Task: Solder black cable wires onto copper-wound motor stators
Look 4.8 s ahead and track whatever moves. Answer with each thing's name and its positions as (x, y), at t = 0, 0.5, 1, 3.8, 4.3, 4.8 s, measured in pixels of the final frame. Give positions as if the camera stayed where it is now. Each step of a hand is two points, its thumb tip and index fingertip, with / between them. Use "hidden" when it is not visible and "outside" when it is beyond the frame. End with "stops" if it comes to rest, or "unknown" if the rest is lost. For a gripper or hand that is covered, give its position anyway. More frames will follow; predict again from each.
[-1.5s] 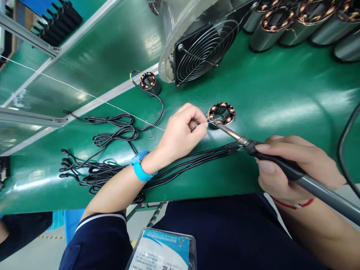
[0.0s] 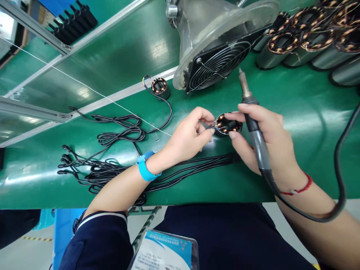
soldering iron: (254, 129) (243, 137) (245, 135) hidden hidden (279, 138)
copper-wound stator with black cable: (228, 124) (223, 135) (228, 136) (128, 40) stops
thin solder wire: (107, 98) (102, 111) (103, 109) hidden hidden (97, 101)
left hand: (212, 131)/(211, 125) (211, 131)/(205, 133) (212, 128)/(213, 137) (16, 39)/(16, 41) (68, 70)/(79, 75) (194, 140)/(188, 144)
right hand: (229, 133)/(232, 108) (220, 139)/(222, 115) (223, 135)/(225, 114) unknown

